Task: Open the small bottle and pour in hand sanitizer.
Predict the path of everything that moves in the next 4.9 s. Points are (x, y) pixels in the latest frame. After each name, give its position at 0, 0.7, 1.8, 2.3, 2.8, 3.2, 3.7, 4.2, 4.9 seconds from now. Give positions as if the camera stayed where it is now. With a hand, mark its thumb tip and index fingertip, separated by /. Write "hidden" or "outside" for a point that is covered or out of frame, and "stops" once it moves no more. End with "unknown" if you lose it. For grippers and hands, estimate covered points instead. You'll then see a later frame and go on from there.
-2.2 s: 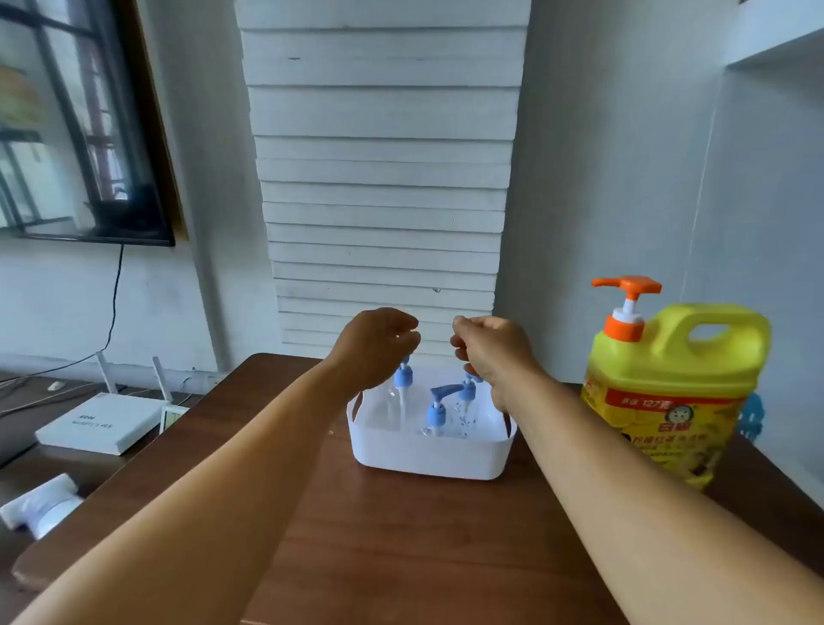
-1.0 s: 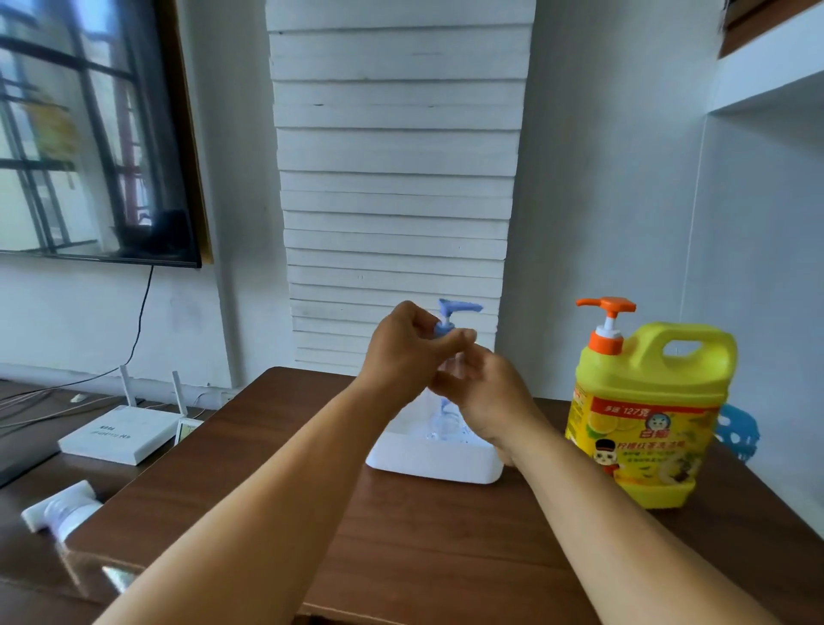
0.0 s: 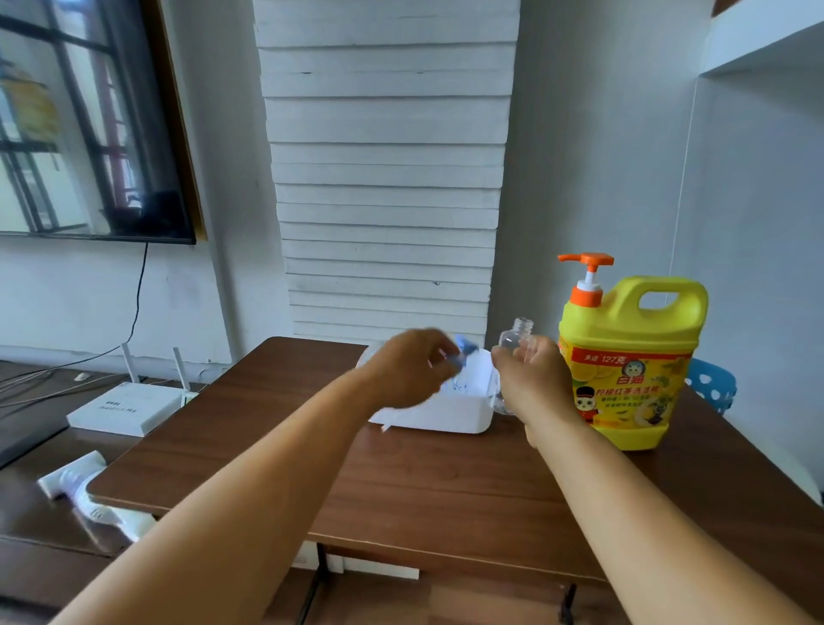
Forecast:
small clear plastic bottle: (511, 361) (482, 379) (542, 274) (547, 269) (539, 274) (539, 279) (540, 281) (540, 280) (542, 270)
blue pump head with tube: (458, 353) (452, 449) stops
left hand: (460, 359)/(458, 358) (484, 387)/(480, 350) (549, 286)/(547, 257) (553, 280)/(552, 252) (547, 285)/(549, 254) (547, 287)/(549, 254) (547, 291)/(552, 259) (548, 290)/(552, 258) (549, 281)/(553, 247)
right hand: (496, 346)/(507, 349) (465, 362)/(479, 342) (584, 249)/(575, 248) (581, 252)/(572, 249) (578, 261)/(568, 256) (575, 265)/(567, 259) (574, 272)/(565, 266) (575, 269)/(567, 264) (577, 259)/(569, 255)

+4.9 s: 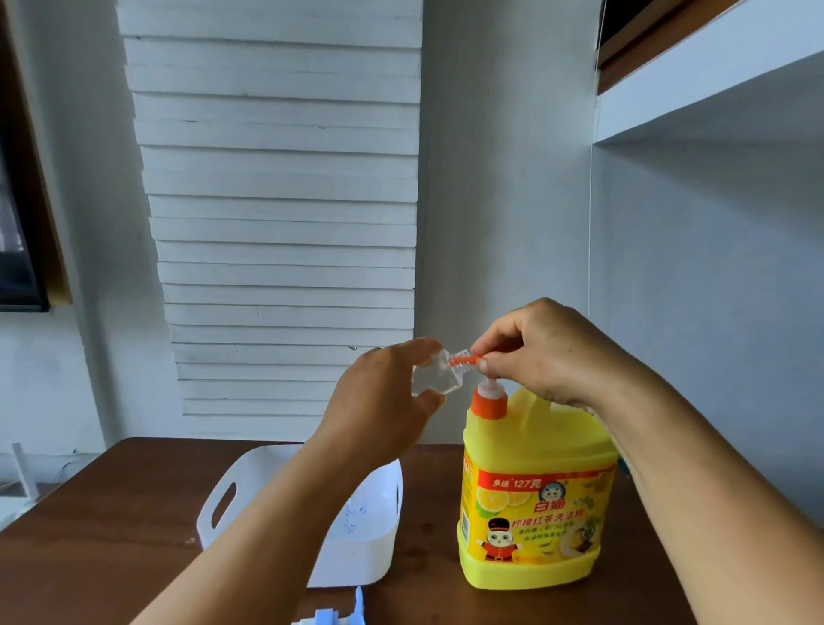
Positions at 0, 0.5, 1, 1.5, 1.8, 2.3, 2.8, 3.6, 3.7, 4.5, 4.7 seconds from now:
small clear plastic bottle: (430, 375) (431, 382) (432, 386) (433, 391) (434, 374) (431, 377) stops
orange pump head of the yellow jug: (485, 361) (486, 369) (485, 373) (488, 381) (489, 363) (490, 366) stops
left hand: (442, 385)/(446, 339) (442, 391)/(446, 346) (442, 395)/(446, 352) (442, 401)/(449, 359) (444, 388)/(451, 345) (445, 393)/(450, 350) (444, 394)/(452, 354) (444, 403)/(449, 362) (443, 395)/(451, 357) stops
right hand: (472, 358)/(464, 351) (473, 365)/(464, 356) (471, 372)/(462, 364) (473, 378)/(465, 365) (477, 358)/(468, 350) (476, 364)/(469, 351) (475, 364)/(467, 352) (477, 377)/(469, 365) (478, 365)/(470, 354) (473, 377)/(466, 364) (473, 371)/(466, 363)

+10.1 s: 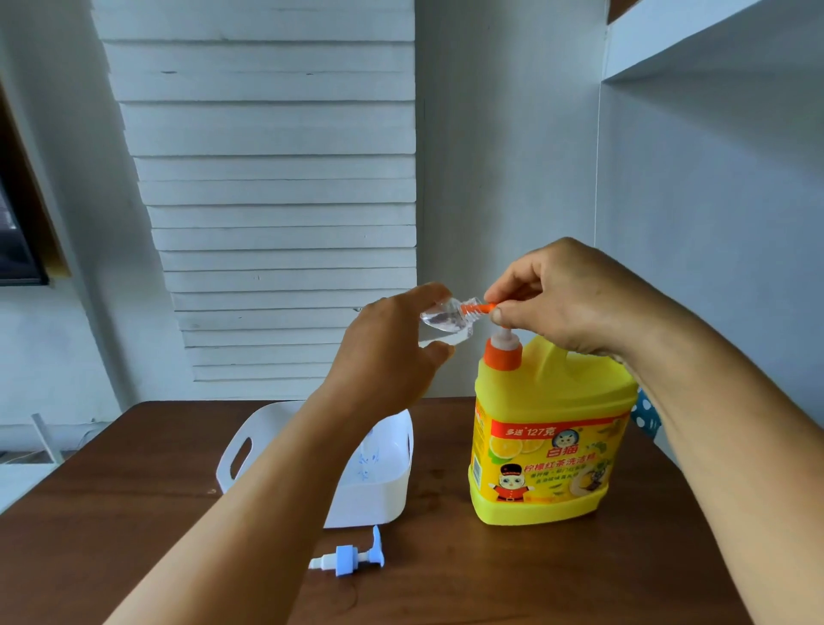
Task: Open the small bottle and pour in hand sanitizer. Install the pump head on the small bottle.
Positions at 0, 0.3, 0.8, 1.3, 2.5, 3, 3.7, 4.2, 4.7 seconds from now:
small clear plastic bottle: (440, 323) (439, 336) (439, 338) (438, 341) (407, 362) (254, 472) (229, 561) (199, 569) (173, 580)
blue pump head with tube: (352, 559) (352, 559) (352, 559) (352, 559) (352, 559) (352, 559) (341, 536) (280, 447) (226, 415)
orange pump head of the yellow jug: (498, 309) (497, 320) (499, 324) (498, 328) (489, 302) stops
left hand: (452, 338)/(457, 296) (451, 348)/(453, 302) (452, 353)/(454, 306) (450, 356)/(453, 312) (423, 362)/(406, 326) (274, 478)/(252, 433) (251, 557)/(228, 509) (227, 546)/(207, 509) (187, 490)/(180, 443)
right hand: (483, 313)/(475, 304) (484, 326)/(474, 314) (484, 328)/(475, 315) (480, 331)/(472, 319) (473, 291)/(468, 263) (305, 487)/(297, 475) (329, 532)/(329, 518) (269, 435)/(268, 452) (193, 404)/(228, 423)

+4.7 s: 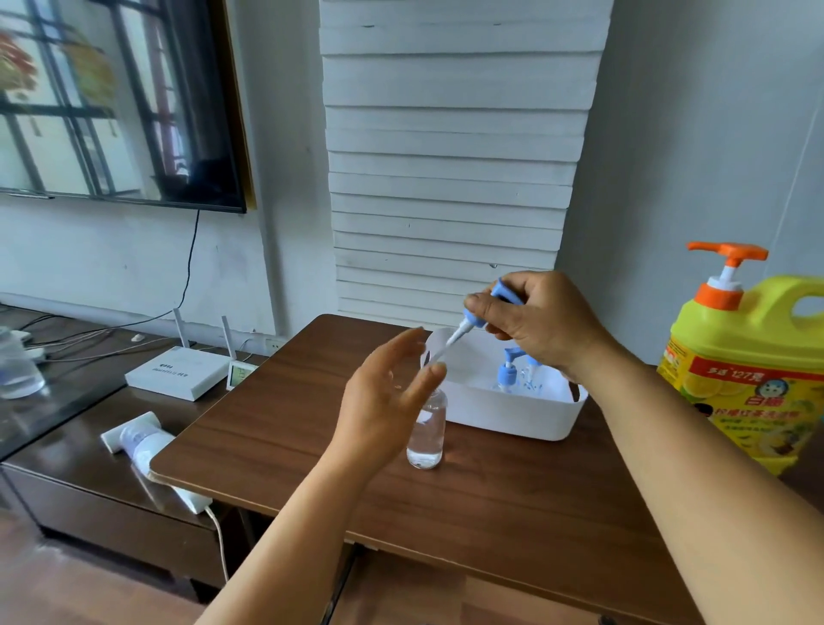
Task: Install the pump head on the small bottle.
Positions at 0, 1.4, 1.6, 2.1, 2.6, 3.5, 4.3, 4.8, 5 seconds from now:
small clear plastic bottle: (426, 424) (426, 430) (427, 429) (427, 427) (427, 428) (427, 429) (462, 326) (458, 354) (458, 354)
blue pump head with tube: (483, 309) (434, 371) (434, 372) (427, 369) (433, 371) (429, 373) (457, 279) (456, 314) (457, 313)
blue pump head with tube: (509, 369) (509, 369) (509, 369) (509, 369) (509, 369) (509, 369) (509, 369) (509, 369) (521, 349)
left hand: (442, 362)/(426, 330) (453, 422)/(443, 388) (452, 422)/(444, 388) (452, 419)/(447, 389) (451, 420)/(445, 388) (452, 423)/(447, 391) (482, 309)/(469, 294) (471, 342)/(454, 318) (474, 343)/(444, 307)
right hand: (462, 296)/(475, 318) (416, 372)/(420, 369) (428, 376)/(415, 369) (416, 385)/(425, 382) (419, 385)/(427, 378) (420, 384)/(427, 375) (506, 326)/(490, 329) (500, 346)/(491, 327) (505, 351)/(494, 339)

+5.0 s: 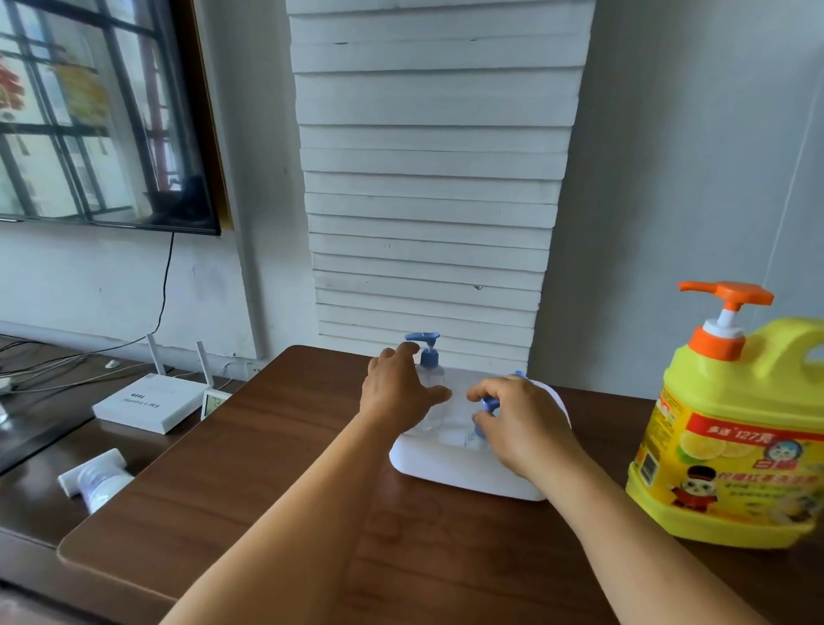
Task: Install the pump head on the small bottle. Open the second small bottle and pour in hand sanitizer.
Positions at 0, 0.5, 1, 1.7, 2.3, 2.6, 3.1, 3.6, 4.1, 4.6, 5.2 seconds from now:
small clear plastic bottle: (479, 445) (460, 395) (480, 424) (517, 453) (537, 441) (527, 442) (626, 349) (637, 313) (649, 315) (650, 318) (658, 308)
blue pump head with tube: (488, 410) (484, 369) (462, 382) (441, 289) (494, 526) (494, 536) stops
orange pump head of the yellow jug: (731, 294) (731, 294) (731, 294) (731, 294) (731, 294) (731, 294) (731, 294) (728, 290) (724, 307) (721, 307) (728, 299)
left hand: (447, 385)/(415, 344) (486, 376)/(484, 374) (498, 381)/(466, 376) (458, 297)/(463, 300) (494, 531)/(489, 528) (542, 471)/(537, 419) (624, 359)/(617, 336) (650, 325)/(633, 297) (668, 321)/(655, 278) (675, 322)/(662, 289) (676, 318)/(668, 289)
right hand: (478, 399)/(467, 383) (467, 351)/(464, 332) (447, 421)/(460, 414) (491, 443)/(513, 431) (512, 435)/(532, 404) (508, 426)/(530, 396) (621, 315)/(643, 289) (739, 272)/(710, 285) (718, 286)/(707, 303) (722, 289)/(698, 301) (724, 286)/(704, 295)

